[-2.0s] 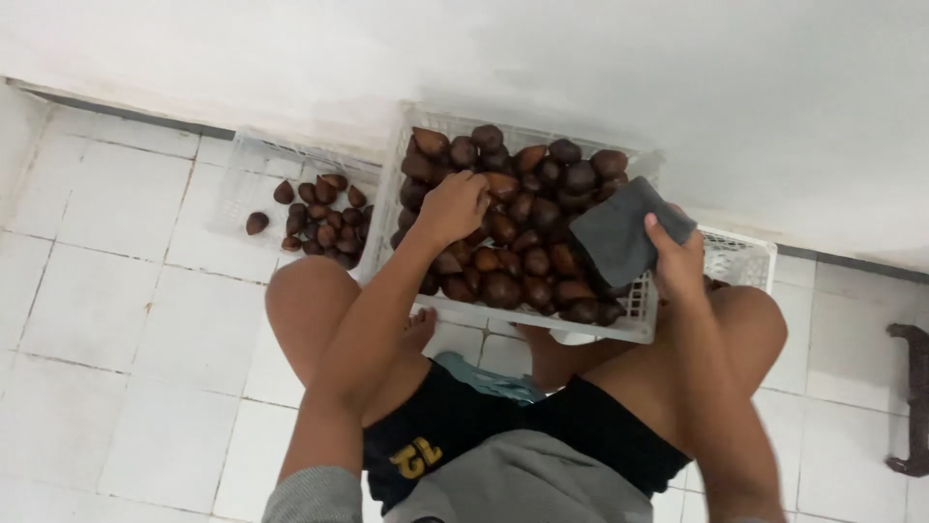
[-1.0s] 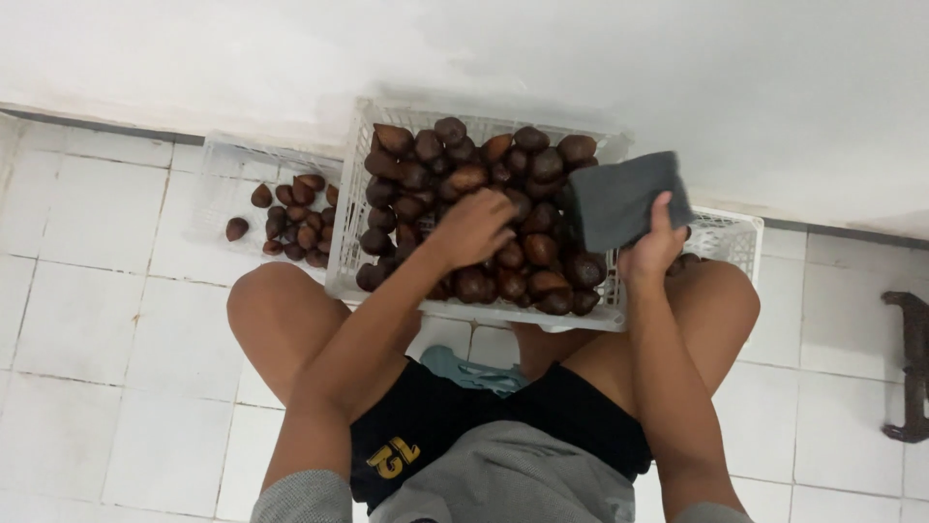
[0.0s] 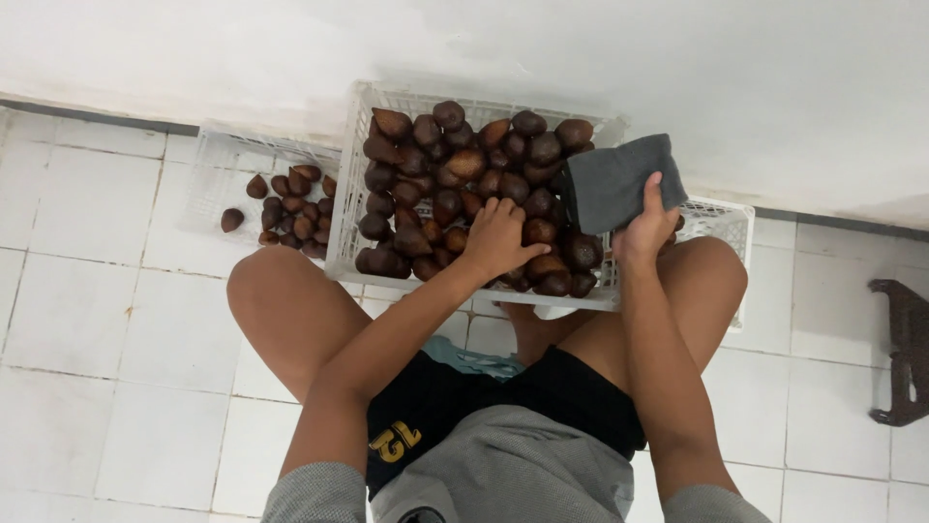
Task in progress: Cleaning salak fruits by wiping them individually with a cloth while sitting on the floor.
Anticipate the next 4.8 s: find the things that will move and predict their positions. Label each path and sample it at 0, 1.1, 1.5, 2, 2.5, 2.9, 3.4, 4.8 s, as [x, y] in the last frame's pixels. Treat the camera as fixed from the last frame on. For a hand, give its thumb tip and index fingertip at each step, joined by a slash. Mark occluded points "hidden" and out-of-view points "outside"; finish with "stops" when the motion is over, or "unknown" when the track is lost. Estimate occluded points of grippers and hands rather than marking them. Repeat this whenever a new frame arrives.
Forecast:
gray cloth: [621, 185] [568, 205] [572, 202] [559, 205] [525, 201] [515, 205] [511, 208] [487, 215]
brown salak fruit: [539, 232] [532, 207] [529, 202] [514, 197] [468, 201] [478, 206] [469, 201] [463, 202]
left hand: [543, 247]/[520, 220] [538, 225]/[527, 188] [538, 219]/[526, 179] [524, 214]/[508, 173] [473, 224]/[455, 179] [478, 214]/[478, 184] [469, 207]/[468, 181] [473, 211]/[471, 179]
right hand: [665, 172]/[664, 179] [565, 216]/[576, 183] [596, 192]/[587, 178] [574, 197]/[570, 182] [550, 192]/[543, 182] [523, 206]/[525, 186] [521, 212]/[524, 186] [490, 215]/[474, 199]

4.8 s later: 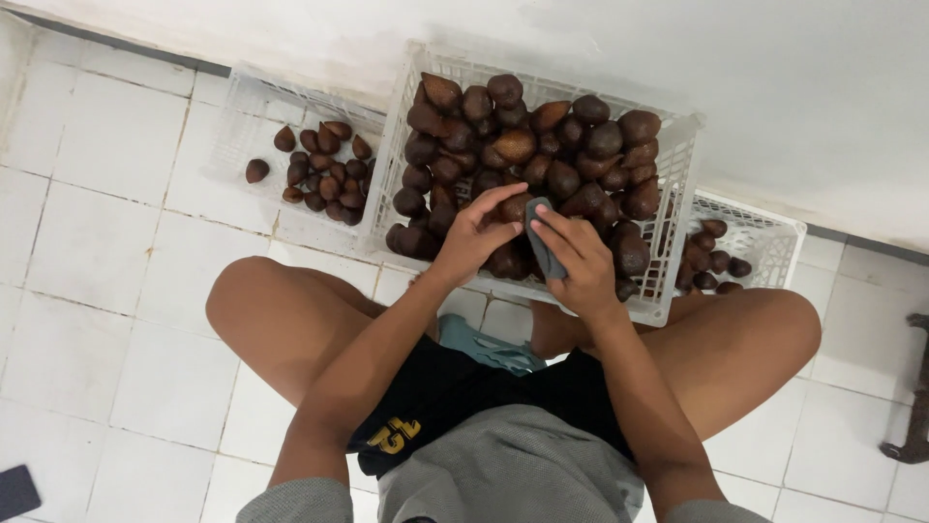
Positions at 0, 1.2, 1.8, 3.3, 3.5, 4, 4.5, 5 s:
gray cloth: [543, 240] [541, 235] [545, 236] [547, 239] [545, 239] [548, 236] [557, 227] [578, 218]
left hand: [524, 224]/[526, 186] [524, 223]/[520, 188] [527, 225]/[522, 191] [529, 227]/[517, 194] [532, 228]/[522, 194] [520, 216]/[512, 186] [516, 216]/[531, 191] [510, 205]/[518, 196]
right hand: [546, 239]/[532, 220] [554, 233]/[536, 207] [559, 234]/[534, 208] [552, 237]/[535, 211] [553, 240]/[539, 207] [559, 239]/[545, 207] [575, 229]/[562, 193] [600, 218]/[629, 187]

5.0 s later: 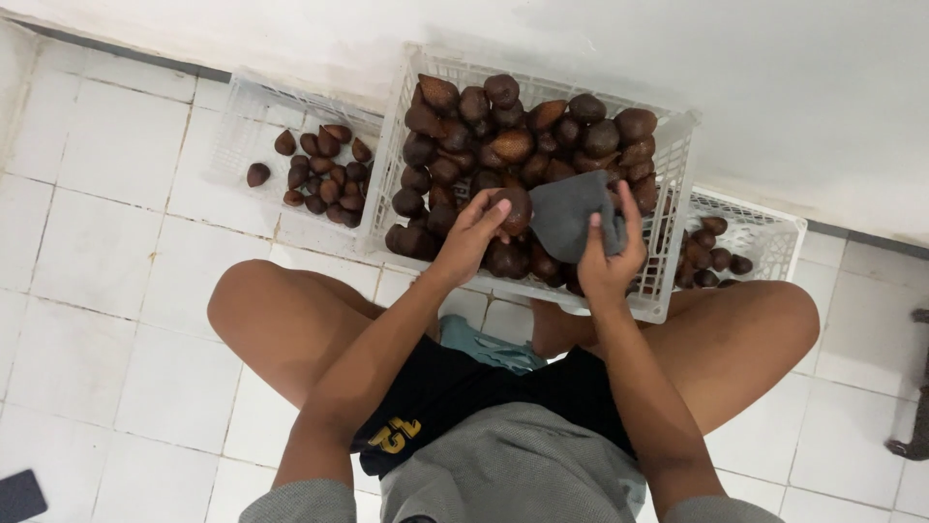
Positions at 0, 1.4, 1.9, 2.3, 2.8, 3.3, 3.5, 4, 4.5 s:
gray cloth: [575, 215] [565, 222] [557, 222] [562, 223] [545, 222] [571, 218] [550, 222] [562, 237] [551, 229]
brown salak fruit: [509, 209] [536, 212] [529, 215] [533, 212] [523, 225] [531, 205] [524, 216] [548, 221] [521, 210]
left hand: [507, 203]/[515, 194] [534, 231]/[529, 187] [534, 234]/[527, 189] [534, 231]/[535, 178] [537, 243]/[530, 198] [534, 228]/[517, 188] [536, 242]/[521, 207] [535, 238]/[546, 204] [527, 226]/[517, 192]
right hand: [597, 215]/[625, 183] [573, 223]/[574, 195] [559, 225]/[559, 196] [561, 225]/[563, 193] [536, 239]/[539, 200] [608, 218]/[592, 190] [548, 248]/[547, 203] [590, 210]/[570, 210] [555, 233]/[551, 192]

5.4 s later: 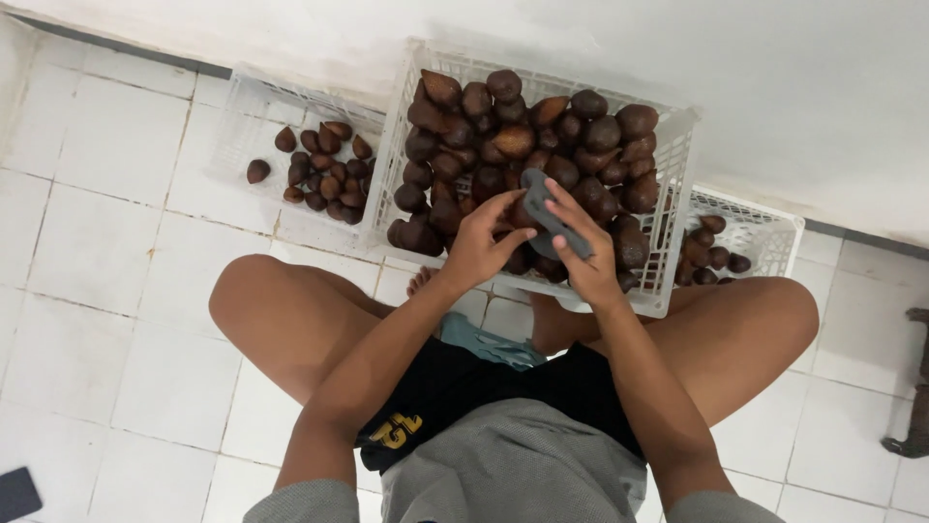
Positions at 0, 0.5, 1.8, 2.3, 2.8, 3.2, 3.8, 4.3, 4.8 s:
gray cloth: [550, 216] [558, 223] [577, 214] [542, 220] [558, 229] [551, 227] [545, 223] [575, 213] [563, 236]
brown salak fruit: [521, 212] [522, 203] [527, 207] [520, 222] [526, 206] [534, 228] [524, 231] [518, 201] [545, 237]
left hand: [531, 228]/[525, 189] [527, 221]/[515, 192] [528, 229]/[516, 190] [531, 230]/[529, 209] [528, 227]/[509, 189] [536, 234]/[535, 214] [534, 233]/[531, 206] [524, 222]/[505, 188] [545, 251]/[547, 224]
right hand: [554, 235]/[545, 199] [584, 211]/[569, 189] [636, 189]/[597, 183] [538, 233]/[536, 196] [576, 201]/[563, 203] [550, 216]/[542, 193] [539, 227]/[534, 195] [605, 203]/[603, 179] [560, 212]/[548, 204]

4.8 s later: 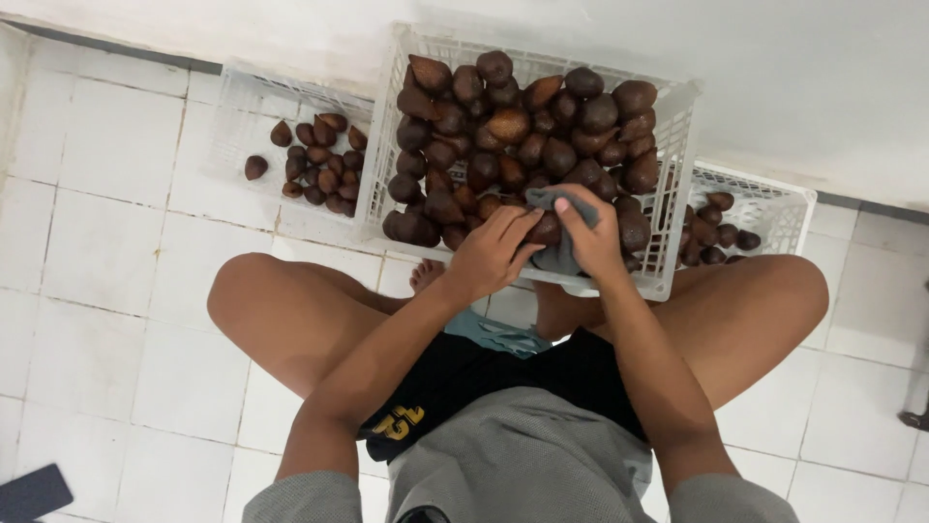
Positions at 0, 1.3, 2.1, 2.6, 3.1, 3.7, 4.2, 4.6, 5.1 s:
gray cloth: [563, 225] [545, 212] [557, 220] [569, 210] [556, 217] [568, 216] [550, 213] [554, 227] [566, 223]
brown salak fruit: [543, 227] [517, 218] [536, 218] [536, 209] [532, 215] [547, 208] [526, 212] [508, 182] [549, 202]
left hand: [544, 241]/[545, 214] [527, 229]/[530, 201] [540, 233]/[538, 189] [532, 219]/[527, 187] [534, 226]/[538, 190] [541, 230]/[542, 208] [537, 230]/[521, 193] [514, 197]/[496, 170] [541, 220]/[546, 182]
right hand: [559, 201]/[547, 192] [541, 237]/[534, 202] [560, 201]/[546, 174] [599, 178]/[584, 175] [558, 201]/[545, 180] [585, 189]/[574, 174] [555, 211]/[541, 199] [578, 197]/[555, 201] [594, 183]/[573, 179]

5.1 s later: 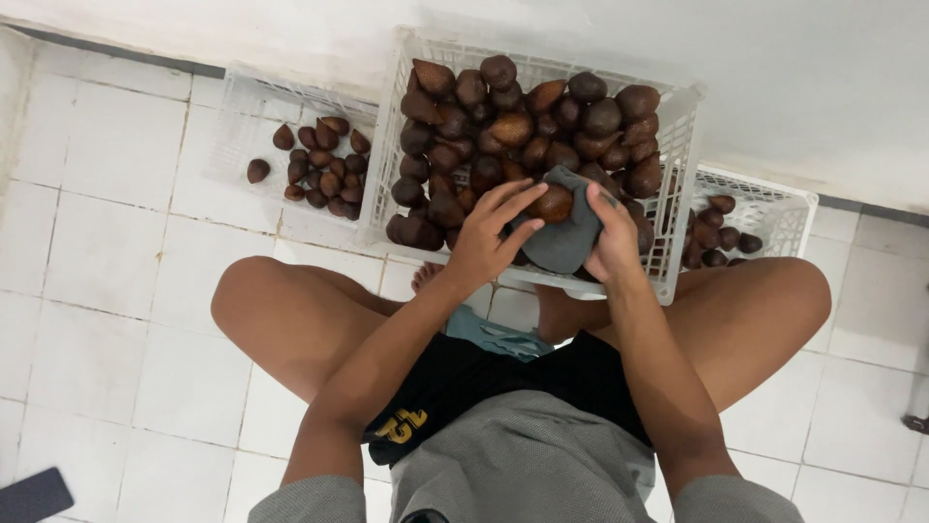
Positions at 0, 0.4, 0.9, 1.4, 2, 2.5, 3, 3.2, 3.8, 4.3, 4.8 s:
gray cloth: [565, 224] [559, 219] [537, 209] [534, 219] [551, 217] [552, 222] [534, 204] [541, 212] [582, 197] [533, 203] [366, 164]
brown salak fruit: [549, 202] [533, 207] [512, 212] [496, 176] [519, 204] [528, 209] [509, 218] [514, 211] [503, 179] [511, 198] [365, 142]
left hand: [540, 220]/[545, 182] [536, 221]/[509, 184] [534, 229]/[505, 185] [502, 188]/[482, 156] [529, 214]/[516, 190] [535, 226]/[518, 202] [535, 225]/[528, 194] [526, 221]/[516, 197] [507, 186]/[488, 171] [531, 211]/[506, 183] [265, 145]/[260, 137]
right hand: [592, 184]/[571, 179] [571, 193]/[558, 176] [541, 223]/[524, 209] [564, 195]/[550, 189] [564, 208]/[549, 179] [569, 198]/[554, 181] [535, 228]/[524, 195] [541, 214]/[532, 180] [642, 186]/[618, 172] [531, 192]/[531, 159] [370, 135]/[369, 97]

